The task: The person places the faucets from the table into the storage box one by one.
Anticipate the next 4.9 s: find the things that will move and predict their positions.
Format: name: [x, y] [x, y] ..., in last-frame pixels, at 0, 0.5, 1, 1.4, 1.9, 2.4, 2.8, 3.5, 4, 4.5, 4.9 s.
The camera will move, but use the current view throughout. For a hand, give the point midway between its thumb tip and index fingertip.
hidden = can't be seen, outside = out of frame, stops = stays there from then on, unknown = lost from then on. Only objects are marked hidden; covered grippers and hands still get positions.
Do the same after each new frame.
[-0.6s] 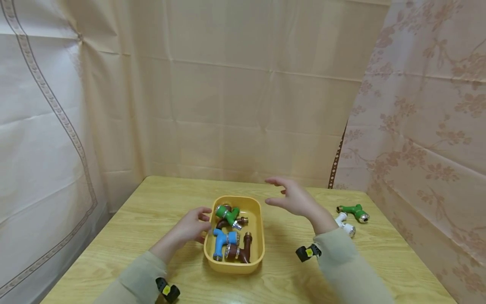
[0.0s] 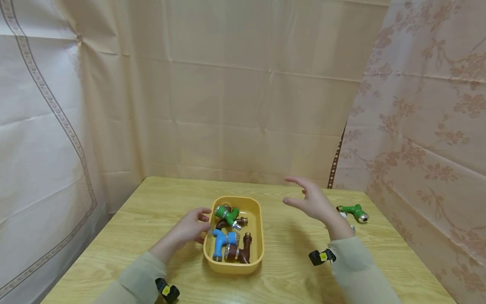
right hand: [285, 189] [306, 189] [324, 193] [332, 199] [340, 206] [344, 214] [345, 218] [344, 221] [344, 223] stops

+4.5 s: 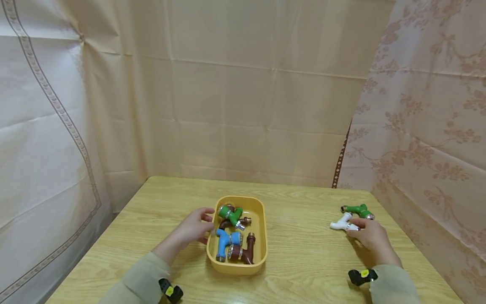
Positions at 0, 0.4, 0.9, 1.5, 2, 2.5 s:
white faucet: [344, 223] [345, 223] [345, 218] [342, 212] [334, 208] [324, 208]
right hand: [349, 225] [350, 226] [350, 221] [349, 216] [340, 213] [330, 213]

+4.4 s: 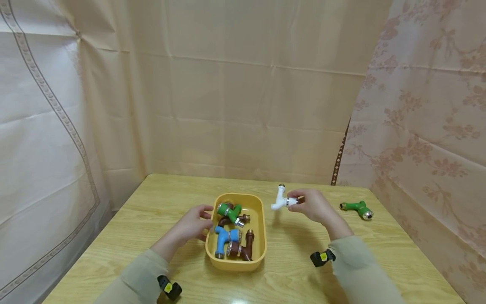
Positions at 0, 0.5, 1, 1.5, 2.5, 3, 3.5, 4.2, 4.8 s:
white faucet: [283, 200] [271, 200] [263, 202] [255, 203] [243, 207] [239, 214] [247, 217] stops
right hand: [289, 202] [278, 202] [268, 205] [261, 206] [248, 210] [246, 209] [250, 201] [256, 195] [274, 185]

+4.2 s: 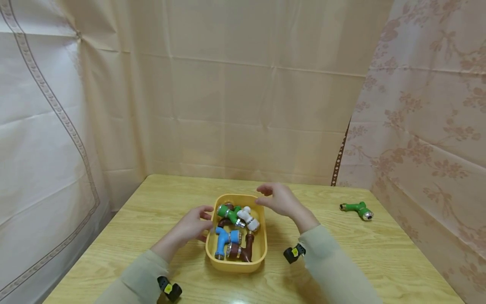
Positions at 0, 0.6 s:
right hand: [256, 195] [275, 185]

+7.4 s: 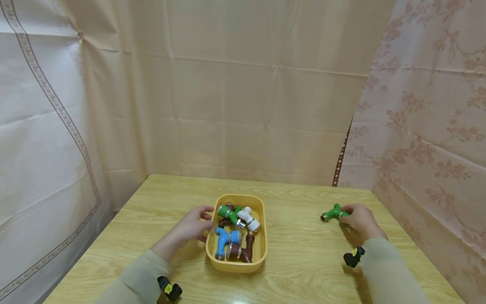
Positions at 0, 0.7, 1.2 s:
green faucet: [335, 213] [328, 205] [319, 203]
right hand: [342, 215] [335, 208] [325, 205]

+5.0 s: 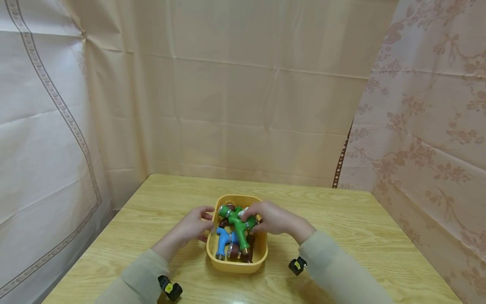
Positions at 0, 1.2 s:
green faucet: [241, 228] [248, 241]
right hand: [248, 226] [255, 217]

